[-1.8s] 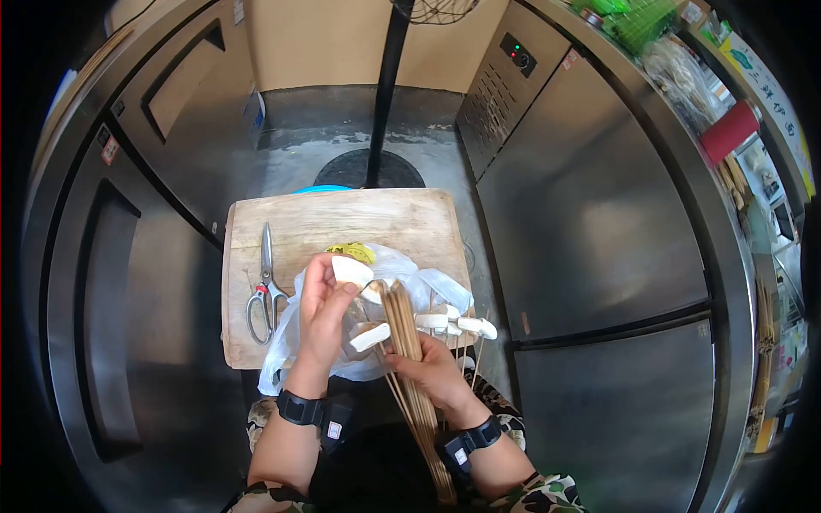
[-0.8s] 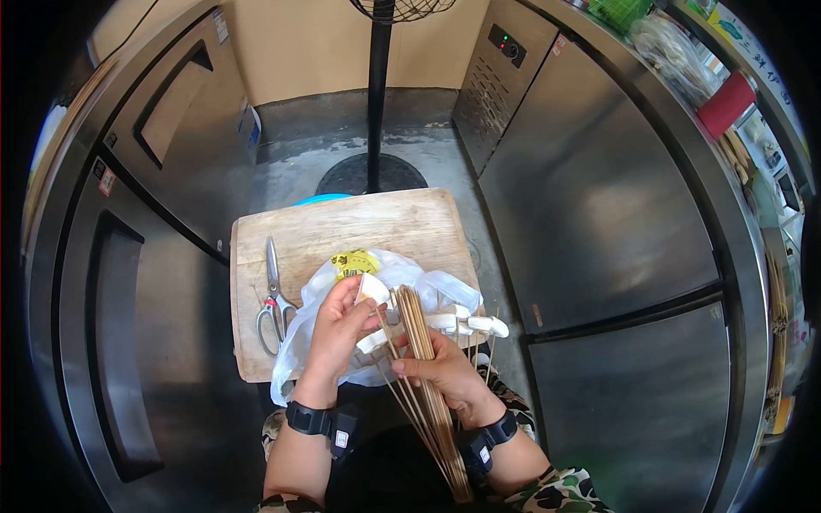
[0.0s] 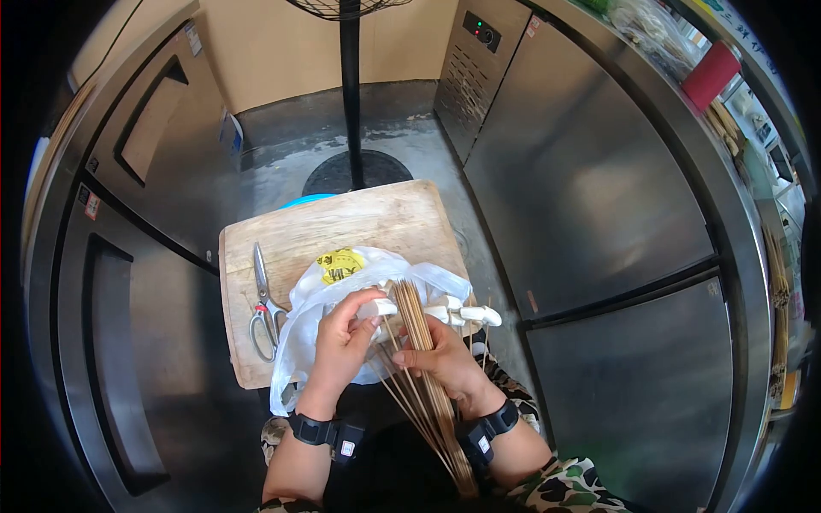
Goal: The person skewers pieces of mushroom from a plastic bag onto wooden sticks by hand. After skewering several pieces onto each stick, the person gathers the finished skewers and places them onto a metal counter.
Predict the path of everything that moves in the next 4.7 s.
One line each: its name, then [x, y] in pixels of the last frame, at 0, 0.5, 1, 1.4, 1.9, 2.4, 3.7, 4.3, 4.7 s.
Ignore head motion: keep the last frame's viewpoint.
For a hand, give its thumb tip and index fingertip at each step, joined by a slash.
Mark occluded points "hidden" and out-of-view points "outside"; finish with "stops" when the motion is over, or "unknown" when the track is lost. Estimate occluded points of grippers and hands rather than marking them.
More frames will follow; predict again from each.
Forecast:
bundle of wooden skewers: [431, 381] [436, 385] [453, 385] [459, 382] [435, 384] [426, 383] [432, 382] [437, 381] [444, 375]
white mushroom piece: [378, 308] [390, 322] [402, 337] [405, 338] [376, 342] [374, 339] [378, 337] [388, 335] hidden
white mushroom piece: hidden hidden hidden hidden [362, 283] [371, 287] [376, 289] [381, 301] [407, 332]
left hand: [380, 319]/[383, 300] [386, 328]/[392, 317] [363, 287]/[374, 272] [381, 280]/[379, 264] [360, 288]/[360, 264] [372, 301]/[367, 275] [380, 302]/[374, 277] [371, 313]/[380, 292] [404, 340]/[408, 320]
right hand: [394, 357]/[401, 332] [412, 367]/[407, 360] [435, 364]/[430, 359] [439, 366]/[434, 359] [402, 369]/[400, 355] [401, 360]/[398, 351] [404, 357]/[404, 351] [408, 359]/[409, 350] [418, 352]/[418, 340]

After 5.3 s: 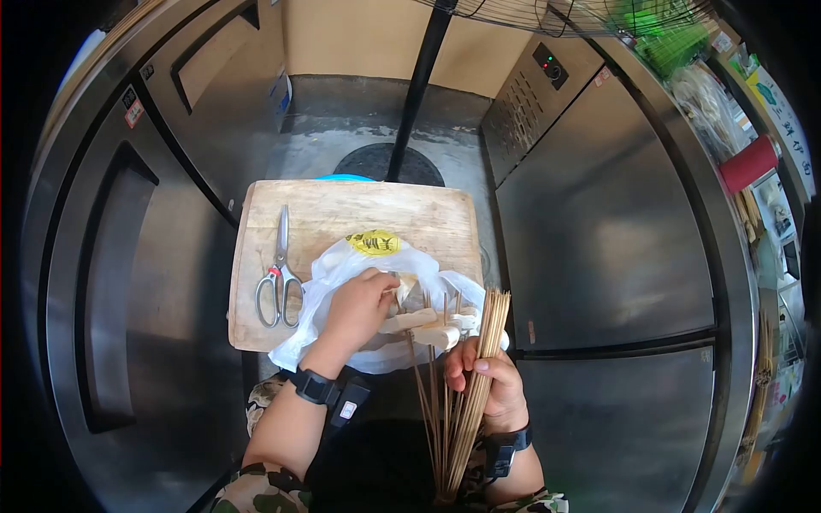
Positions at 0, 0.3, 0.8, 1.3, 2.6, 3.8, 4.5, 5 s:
bundle of wooden skewers: [475, 390] [474, 392] [449, 388] [428, 382] [454, 385] [468, 392] [396, 397] [410, 390]
white mushroom piece: [434, 337] [430, 339] [405, 334] [386, 331] hidden hidden hidden hidden
white mushroom piece: hidden hidden [374, 280] [384, 274] [409, 333] [429, 343] [351, 340] [362, 337]
left hand: [389, 298]/[394, 286] [395, 309]/[395, 290] [383, 282]/[377, 276] [381, 281]/[383, 261] [409, 333]/[413, 320] [404, 295]/[398, 276] [337, 271]/[346, 256] [341, 279]/[340, 265]
right hand: [481, 363]/[472, 366] [483, 366]/[470, 372] [428, 362]/[427, 359] [404, 356]/[406, 347] [438, 353]/[437, 346] [459, 366]/[450, 363] [365, 362]/[365, 357] [388, 353]/[388, 351]

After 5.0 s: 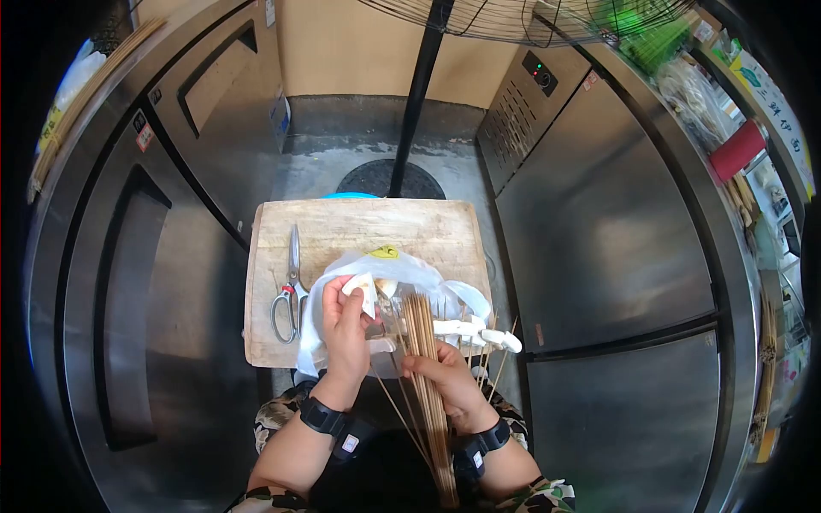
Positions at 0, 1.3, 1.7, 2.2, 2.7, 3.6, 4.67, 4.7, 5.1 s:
bundle of wooden skewers: [428, 392] [445, 386] [453, 384] [458, 389] [474, 390] [482, 388] [468, 387] [466, 387] [436, 386]
white mushroom piece: [362, 291] [414, 319] [418, 315] [405, 321] [431, 325] [449, 320] [436, 318] [435, 318] hidden
white mushroom piece: hidden hidden hidden hidden hidden hidden [391, 285] [390, 286] [376, 279]
left hand: [357, 291]/[354, 279] [406, 332]/[412, 313] [417, 325]/[416, 309] [377, 277]/[386, 283] [398, 283]/[402, 263] [387, 287]/[388, 274] [390, 290]/[390, 280] [388, 288]/[392, 278] [373, 282]/[383, 263]
right hand: [406, 359]/[405, 357] [422, 358]/[420, 349] [434, 353]/[432, 342] [447, 363]/[448, 370] [464, 365]/[462, 371] [474, 363]/[455, 362] [454, 358]/[450, 361] [452, 358]/[448, 360] [415, 355]/[411, 353]

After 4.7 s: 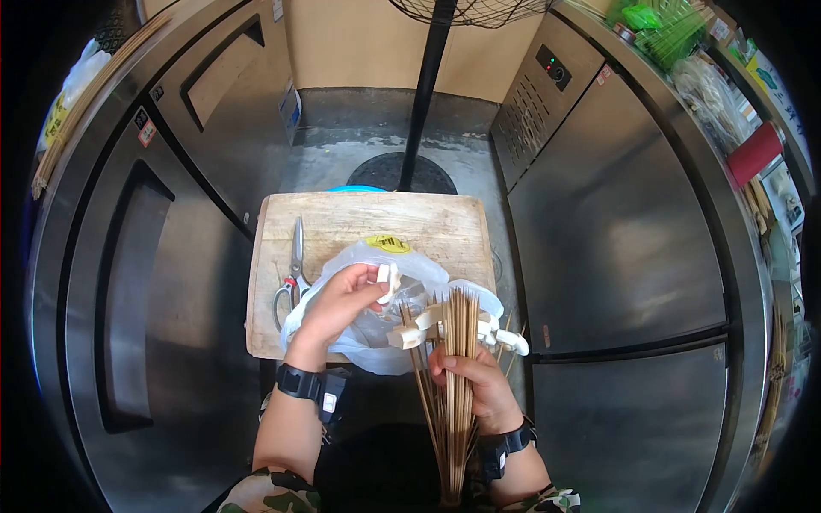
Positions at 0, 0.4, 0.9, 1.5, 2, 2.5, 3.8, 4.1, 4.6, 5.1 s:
bundle of wooden skewers: [458, 390] [428, 386] [427, 386] [433, 387] [439, 383] [452, 389] [432, 384] [436, 385] [442, 386] [455, 386]
white mushroom piece: [387, 282] [370, 274] [378, 277] [391, 297] [402, 331] [409, 340] [389, 333] [393, 334] [396, 338] hidden
white mushroom piece: hidden hidden hidden hidden hidden hidden [386, 280] [387, 287] [402, 315] [422, 335]
left hand: [385, 284]/[391, 273] [367, 278]/[379, 259] [382, 288]/[381, 260] [391, 311]/[401, 291] [409, 338]/[413, 320] [377, 287]/[386, 273] [371, 281]/[384, 264] [382, 292]/[392, 271] [405, 329]/[416, 303] [375, 284]/[378, 283]
right hand: [445, 359]/[441, 361] [408, 354]/[405, 351] [404, 356]/[404, 349] [411, 358]/[411, 350] [418, 346]/[418, 336] [443, 358]/[436, 361] [404, 358]/[409, 347] [408, 358]/[415, 348] [417, 361]/[425, 350] [449, 353]/[442, 346]

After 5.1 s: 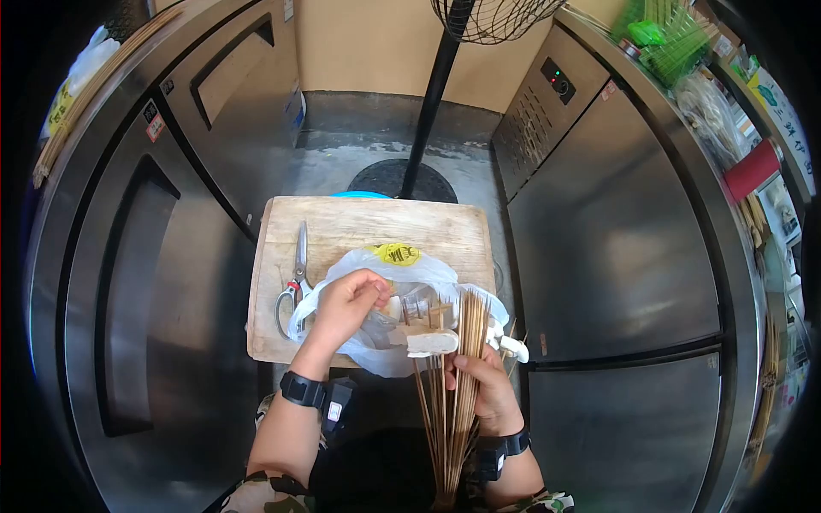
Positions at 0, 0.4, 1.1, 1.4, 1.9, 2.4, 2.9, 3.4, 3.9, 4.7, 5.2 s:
bundle of wooden skewers: [463, 392] [461, 394] [447, 393] [436, 392] [444, 392] [447, 391] [445, 389] [451, 390] [462, 392] [456, 393] [426, 388]
white mushroom piece: [431, 342] [424, 344] [403, 343] [387, 344] [394, 342] [383, 345] hidden hidden hidden hidden hidden
white mushroom piece: hidden hidden [378, 285] [392, 283] [395, 269] [399, 278] [404, 289] [416, 315] [441, 339] [421, 342] [379, 338]
white mushroom piece: hidden hidden hidden hidden hidden hidden hidden hidden hidden [382, 279] [401, 290]
left hand: [383, 291]/[386, 290] [379, 302]/[374, 283] [379, 295]/[374, 279] [390, 286]/[385, 268] [396, 274]/[393, 259] [400, 288]/[396, 264] [407, 305]/[407, 279] [416, 328]/[427, 306] [368, 282]/[375, 290] [379, 288]/[385, 271] [392, 291]/[402, 272]
right hand: [458, 360]/[451, 353] [451, 365]/[445, 358] [427, 361]/[427, 353] [415, 359]/[416, 353] [422, 355]/[421, 348] [425, 359]/[425, 353] [423, 358]/[423, 355] [432, 362]/[430, 356] [448, 359]/[448, 349] [439, 364]/[435, 348] [407, 355]/[406, 345]

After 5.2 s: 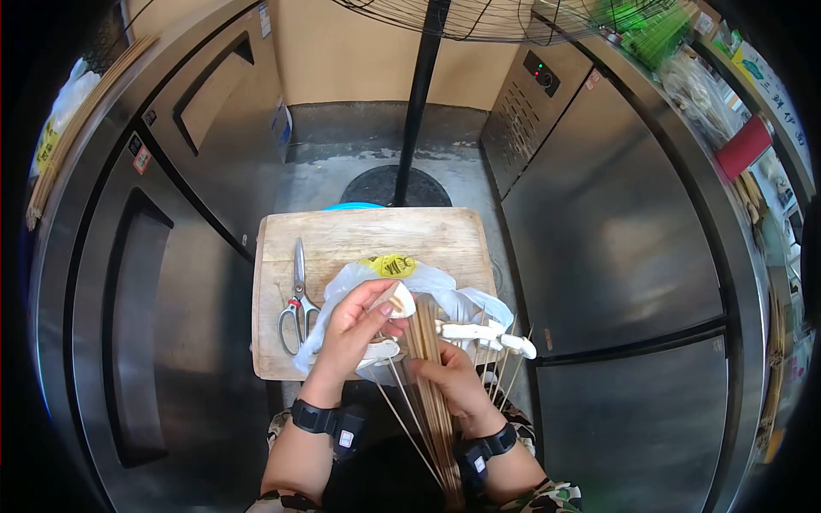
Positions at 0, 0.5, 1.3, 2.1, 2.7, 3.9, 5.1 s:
bundle of wooden skewers: [431, 395] [439, 397] [444, 398] [448, 399] [459, 394] [465, 400] [454, 401]
white mushroom piece: [398, 301] [386, 292] [391, 297] [400, 307] [423, 342] [418, 350] [408, 350]
white mushroom piece: hidden hidden hidden hidden hidden [350, 309] [361, 295]
left hand: [389, 304]/[397, 283] [382, 298]/[386, 281] [394, 307]/[393, 286] [402, 319]/[402, 298] [405, 327]/[405, 312] [339, 321]/[355, 295] [357, 321]/[352, 309]
right hand: [410, 364]/[408, 354] [423, 365]/[418, 355] [418, 367]/[420, 359] [421, 365]/[422, 359] [435, 361]/[436, 352] [454, 371]/[445, 370] [433, 372]/[430, 364]

